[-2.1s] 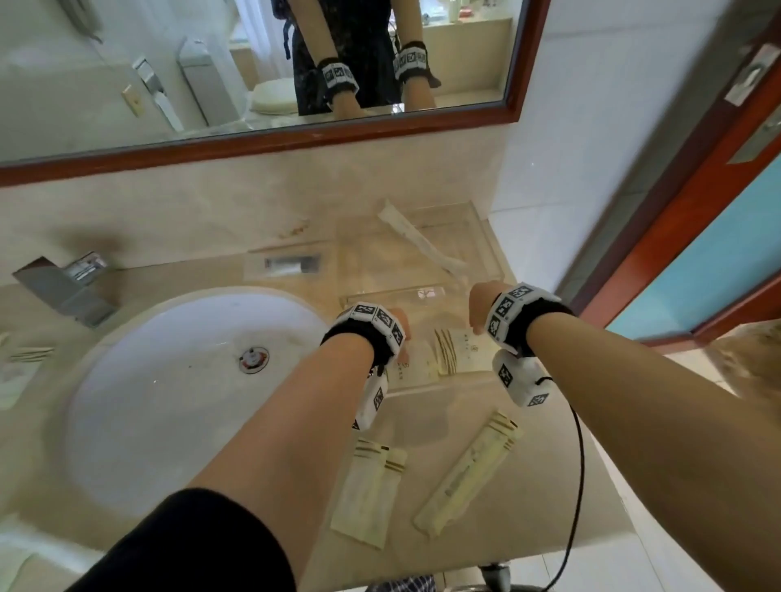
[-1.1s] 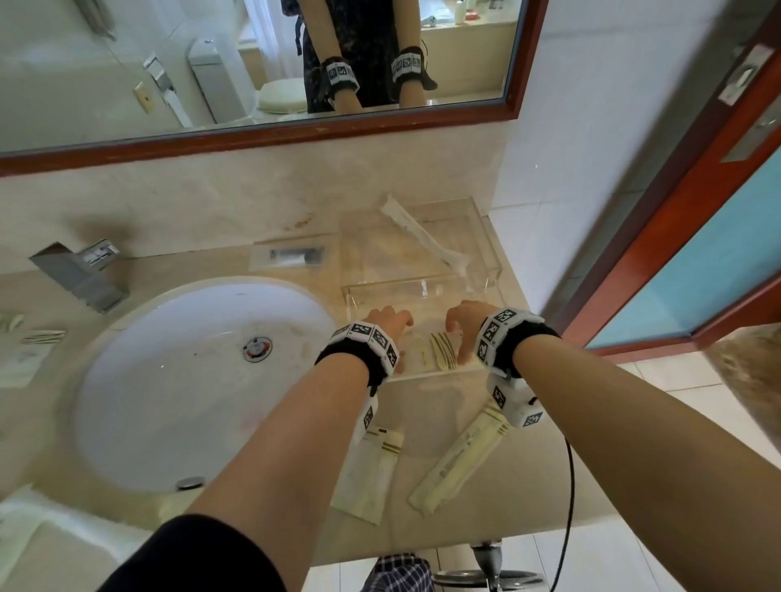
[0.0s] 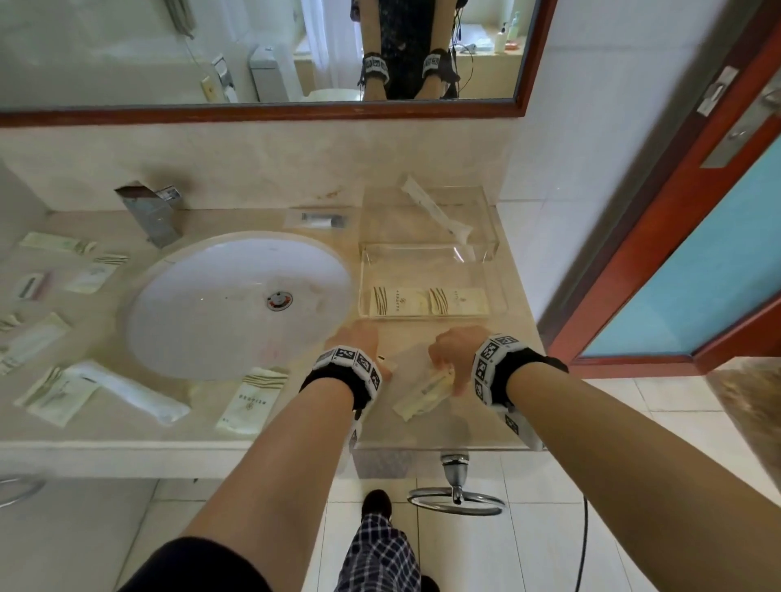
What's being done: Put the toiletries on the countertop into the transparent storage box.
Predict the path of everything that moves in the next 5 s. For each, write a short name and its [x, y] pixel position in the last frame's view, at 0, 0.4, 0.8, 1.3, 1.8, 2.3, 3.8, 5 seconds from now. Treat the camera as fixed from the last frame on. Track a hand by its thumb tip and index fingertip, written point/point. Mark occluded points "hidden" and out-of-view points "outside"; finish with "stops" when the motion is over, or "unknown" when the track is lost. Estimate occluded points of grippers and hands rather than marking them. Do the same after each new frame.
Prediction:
flat cream sachet: [382, 364] [382, 355] [362, 239] [399, 295] [407, 297] [404, 305] stops
long cream packet: [426, 393] [420, 385] [411, 249] [400, 237] [398, 243] [401, 247] [398, 226] [398, 226]
long white wrapped toothbrush: [436, 210] [436, 210] [436, 210] [436, 210] [436, 210] [436, 210] [425, 198] [419, 264]
left hand: [382, 364]/[367, 342] [392, 360]/[384, 346] [362, 236]/[356, 239] [371, 286]/[374, 273] [381, 290]/[388, 280] [394, 302]/[405, 279] [395, 296]/[398, 283] [381, 254]/[382, 255]
right hand: [470, 398]/[448, 370] [458, 389]/[448, 370] [433, 258]/[442, 275] [435, 246]/[426, 248] [431, 255]/[427, 261] [416, 262]/[427, 267] [436, 220]/[429, 213] [455, 251]/[442, 252]

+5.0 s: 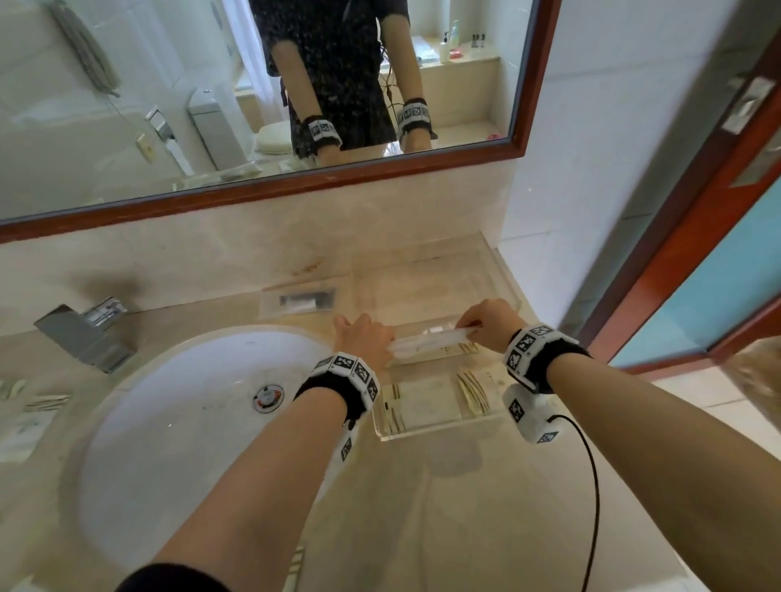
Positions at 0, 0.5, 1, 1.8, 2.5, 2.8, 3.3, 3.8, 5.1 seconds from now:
long white wrapped toothbrush: [430, 341] [425, 347] [427, 347] [416, 348] stops
razor in clear wrapper: [301, 300] [301, 300] [301, 300] [304, 297] [306, 293] [295, 291] [363, 291] [420, 321] [414, 337]
left hand: [386, 344]/[386, 342] [374, 347]/[374, 348] [373, 344]/[386, 356] [327, 291]/[329, 287] [298, 307]/[295, 301] [294, 296]/[291, 292] [351, 300]/[345, 289] [409, 329]/[399, 313] [391, 340]/[387, 350]
right hand: [474, 327]/[458, 327] [469, 332]/[469, 335] [465, 333]/[467, 340] [353, 273]/[373, 283] [316, 291]/[319, 283] [312, 293]/[309, 291] [379, 294]/[373, 283] [437, 320]/[437, 306] [424, 336]/[433, 328]

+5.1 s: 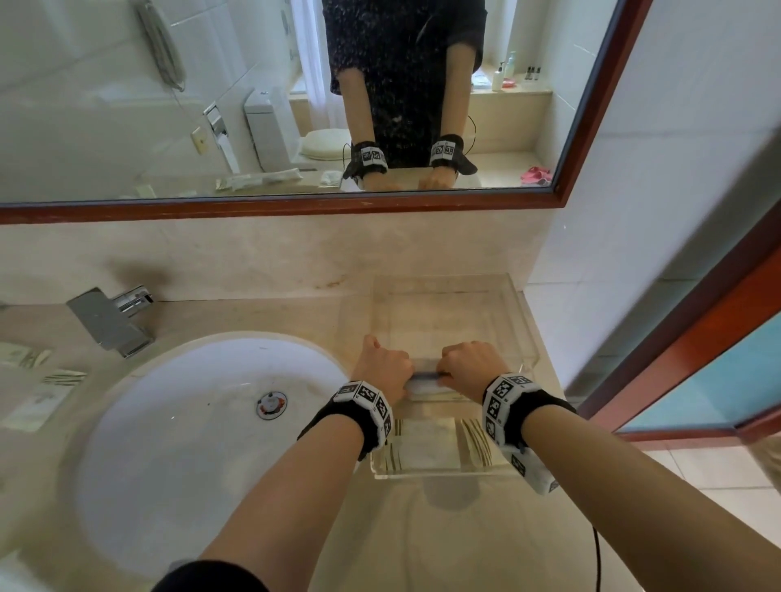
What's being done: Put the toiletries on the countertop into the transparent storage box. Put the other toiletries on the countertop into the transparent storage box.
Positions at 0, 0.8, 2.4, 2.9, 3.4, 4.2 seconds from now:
razor in clear wrapper: [425, 375] [426, 373] [438, 387] stops
long white plastic packet: hidden hidden outside outside [125, 538] [353, 417]
cream sachet with logo: hidden hidden [251, 589] outside outside [410, 426]
left hand: [401, 373]/[396, 382] [399, 372]/[398, 381] outside/[136, 585] outside outside [321, 436]/[321, 452]
right hand: [435, 374]/[446, 367] [441, 378]/[436, 369] [262, 585]/[246, 528] outside/[218, 550] [214, 588]/[234, 536] [428, 412]/[438, 393]

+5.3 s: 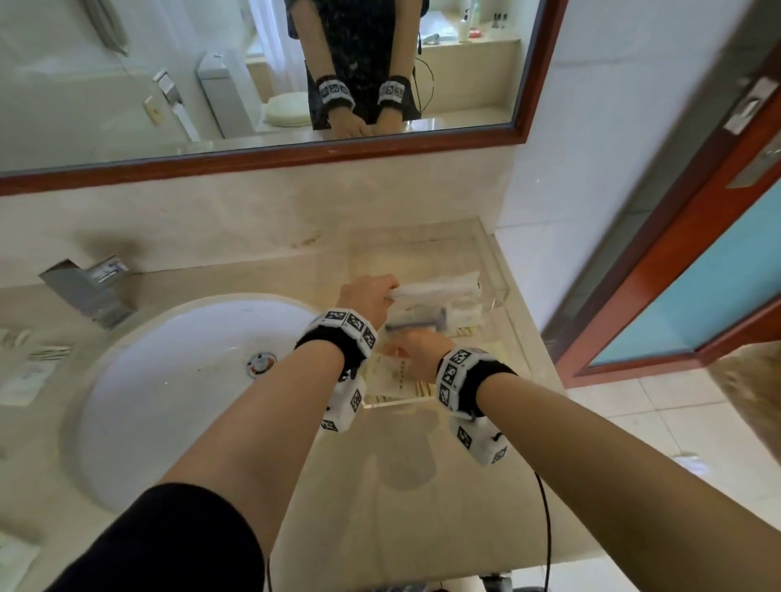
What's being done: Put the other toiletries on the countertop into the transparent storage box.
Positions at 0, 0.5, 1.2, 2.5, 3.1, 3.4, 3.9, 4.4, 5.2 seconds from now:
long white plastic packet: [434, 289] [422, 306] [421, 307] [419, 316] stops
cream sachet with logo: [393, 373] [402, 373] [402, 373] [406, 372] [416, 367] [418, 367] [399, 376] hidden hidden
left hand: [387, 294]/[395, 286] [395, 304]/[396, 296] [403, 334]/[408, 313] [402, 379]/[393, 356] [416, 377]/[410, 360] [410, 374]/[405, 368] [385, 382]/[384, 360] [252, 453]/[242, 412] outside
right hand: [407, 364]/[392, 348] [450, 303]/[443, 287] [446, 314]/[441, 305] [411, 378]/[420, 364] [426, 364]/[426, 365] [426, 362]/[430, 362] [415, 374]/[416, 375] [288, 411]/[282, 392] outside

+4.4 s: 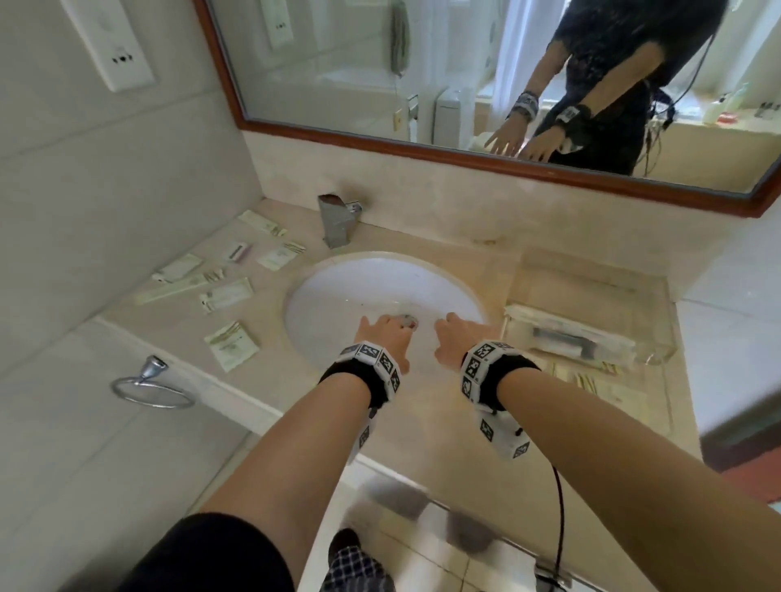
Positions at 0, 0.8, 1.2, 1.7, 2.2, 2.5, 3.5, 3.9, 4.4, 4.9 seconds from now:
square cream striped sachet: [232, 345] [232, 345] [229, 345] [253, 300] [264, 292] [259, 292] [488, 323] [599, 356] [598, 393] [578, 392]
oblong pale striped sachet: [227, 294] [227, 294] [227, 294] [232, 293] [243, 286] [236, 279] [451, 295] [553, 337] [547, 373] [558, 381]
left hand: [404, 357]/[406, 330] [176, 336]/[183, 323] [183, 327]/[189, 314] [214, 294]/[220, 280] [232, 294]/[224, 290] [221, 277]/[217, 277] [435, 281]/[442, 283] [540, 321]/[558, 320] [528, 346]/[545, 353] [566, 381]/[560, 361]
right hand: [441, 342]/[439, 330] [222, 336]/[238, 328] [224, 345]/[232, 324] [237, 300]/[255, 293] [248, 289]/[266, 289] [242, 286]/[259, 289] [504, 311]/[496, 295] [620, 339]/[598, 330] [625, 375]/[594, 366] [575, 381]/[585, 369]

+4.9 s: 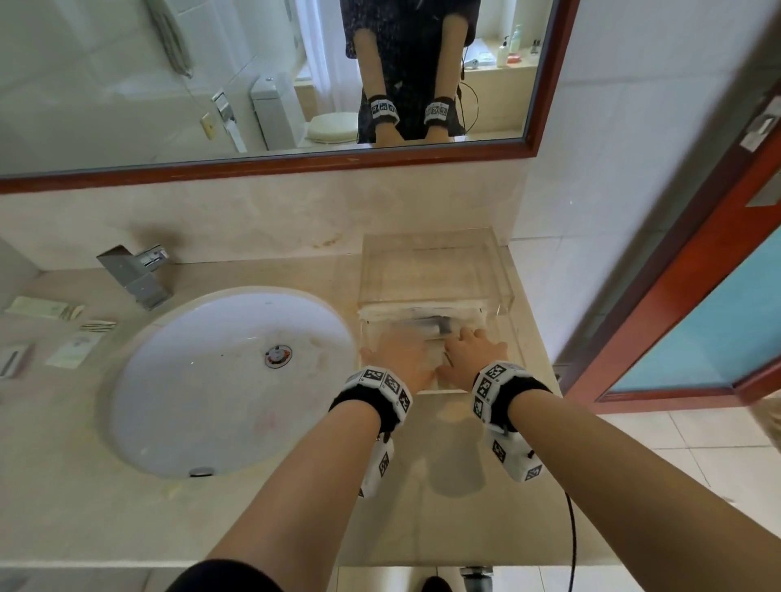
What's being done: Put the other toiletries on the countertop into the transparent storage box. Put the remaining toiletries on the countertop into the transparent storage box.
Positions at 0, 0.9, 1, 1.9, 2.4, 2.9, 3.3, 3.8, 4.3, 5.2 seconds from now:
small pale striped sachet: [79, 344] [79, 344] [79, 344] [79, 344] [73, 359] [76, 353] [49, 332] [111, 295] [338, 264] [482, 342]
small cream sachet: outside outside outside outside outside outside outside [69, 301] [312, 267] [453, 356]
left hand: [432, 369]/[423, 348] [361, 337]/[352, 321] [318, 336]/[310, 326] outside outside outside outside [59, 296]/[78, 304] [334, 267]/[327, 287] [451, 322]/[455, 327]
right hand: [441, 363]/[449, 345] [372, 313]/[379, 312] [333, 315]/[339, 314] [53, 349]/[44, 338] [57, 348]/[56, 342] [65, 341]/[68, 331] [34, 326]/[51, 323] [89, 288]/[116, 297] [324, 258]/[335, 269] [486, 316]/[484, 320]

